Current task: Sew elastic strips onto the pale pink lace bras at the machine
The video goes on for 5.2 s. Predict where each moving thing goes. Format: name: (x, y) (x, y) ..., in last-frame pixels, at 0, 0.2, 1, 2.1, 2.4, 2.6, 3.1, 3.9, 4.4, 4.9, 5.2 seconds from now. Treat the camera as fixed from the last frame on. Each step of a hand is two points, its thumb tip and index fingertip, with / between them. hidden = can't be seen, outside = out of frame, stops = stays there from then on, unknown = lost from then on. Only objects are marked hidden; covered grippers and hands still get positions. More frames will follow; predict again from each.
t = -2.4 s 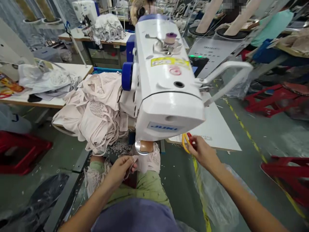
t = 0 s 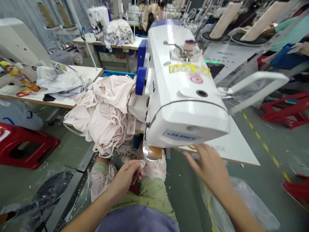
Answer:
pale pink lace bra: (154, 168) (147, 172) (153, 175) (141, 159) (141, 159) (141, 160) (147, 159) (145, 154) (147, 153) (162, 172) (174, 181)
left hand: (141, 162)/(142, 172) (149, 172)/(148, 182) (161, 224)/(152, 166) (147, 167)/(147, 151) (148, 168)/(147, 152) (148, 167)/(148, 153) (144, 165)/(145, 147) (147, 166)/(147, 149) (148, 166)/(140, 142) (168, 219)/(160, 178) (157, 192)/(163, 181)
right hand: (181, 156)/(182, 147) (157, 177)/(151, 169) (165, 161)/(161, 159) unknown

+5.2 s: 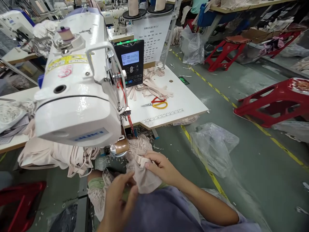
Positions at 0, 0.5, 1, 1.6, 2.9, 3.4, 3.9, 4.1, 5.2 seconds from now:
pale pink lace bra: (143, 168) (138, 166) (137, 167) (137, 177) (146, 155) (136, 158) (136, 157) (134, 160) (137, 158)
pale pink lace bra: (99, 197) (99, 197) (99, 197) (99, 197) (99, 197) (99, 197) (99, 197) (99, 197) (96, 212)
left hand: (133, 187)/(135, 173) (132, 179)/(135, 182) (132, 179)/(132, 183) (128, 168)/(128, 169) (131, 169)/(130, 159) (122, 166)/(125, 166) (115, 159)/(118, 157) (114, 165)/(115, 162) (95, 201)/(92, 210)
right hand: (144, 163)/(147, 170) (144, 174)/(146, 178) (142, 175)/(140, 176) (134, 182)/(135, 183) (168, 138)/(173, 138) unknown

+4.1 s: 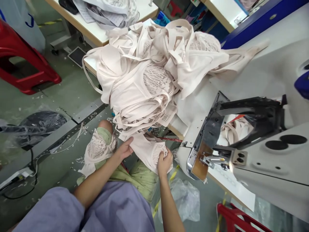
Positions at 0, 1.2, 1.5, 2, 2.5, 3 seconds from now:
pale pink lace bra: (150, 153) (154, 155) (166, 152) stops
pale pink lace bra: (98, 150) (97, 154) (135, 184) (194, 213) (195, 200) (199, 204)
left hand: (133, 138)/(135, 136) (102, 145)/(95, 149) (142, 171)/(130, 174) (203, 193)/(182, 186) (198, 192)/(181, 188) (196, 187)/(195, 183)
right hand: (163, 152)/(167, 147) (158, 151)/(165, 146) (136, 189)/(138, 180) (244, 176)/(236, 176) (248, 136)/(248, 136) outside/(282, 162)

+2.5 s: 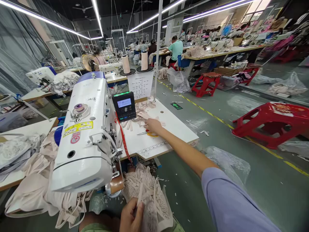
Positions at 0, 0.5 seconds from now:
pale pink lace bra: (152, 206) (147, 211)
left hand: (141, 201)/(143, 210) (132, 203)/(136, 197)
right hand: (144, 126)/(146, 124) (144, 132)/(143, 136)

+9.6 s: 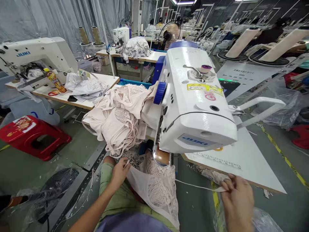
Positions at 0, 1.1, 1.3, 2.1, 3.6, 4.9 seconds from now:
pale pink lace bra: (154, 190) (162, 198) (163, 200) (163, 199) (159, 192) (168, 192)
pale pink elastic strip: hidden (159, 181) (160, 182) (162, 184) (160, 179) (166, 176)
left hand: (131, 165)/(132, 164) (156, 181)/(158, 185) (159, 184)/(158, 185) (157, 183)/(155, 189) (161, 181)/(157, 178) (161, 176)/(163, 179)

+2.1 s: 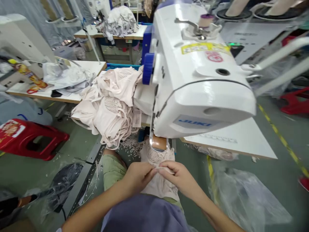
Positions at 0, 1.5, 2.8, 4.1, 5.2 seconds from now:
pale pink lace bra: (161, 184) (156, 179) (164, 177) (168, 161) (172, 157)
pale pink elastic strip: (159, 169) (156, 166) (162, 162) (161, 141) hidden
left hand: (154, 169)/(153, 175) (157, 167)/(153, 164) (156, 163)/(159, 166) (148, 146)/(157, 143) (155, 145)/(160, 142)
right hand: (160, 167)/(159, 170) (159, 176)/(156, 178) (165, 164)/(161, 166) (164, 141)/(165, 147) (169, 138)/(163, 132)

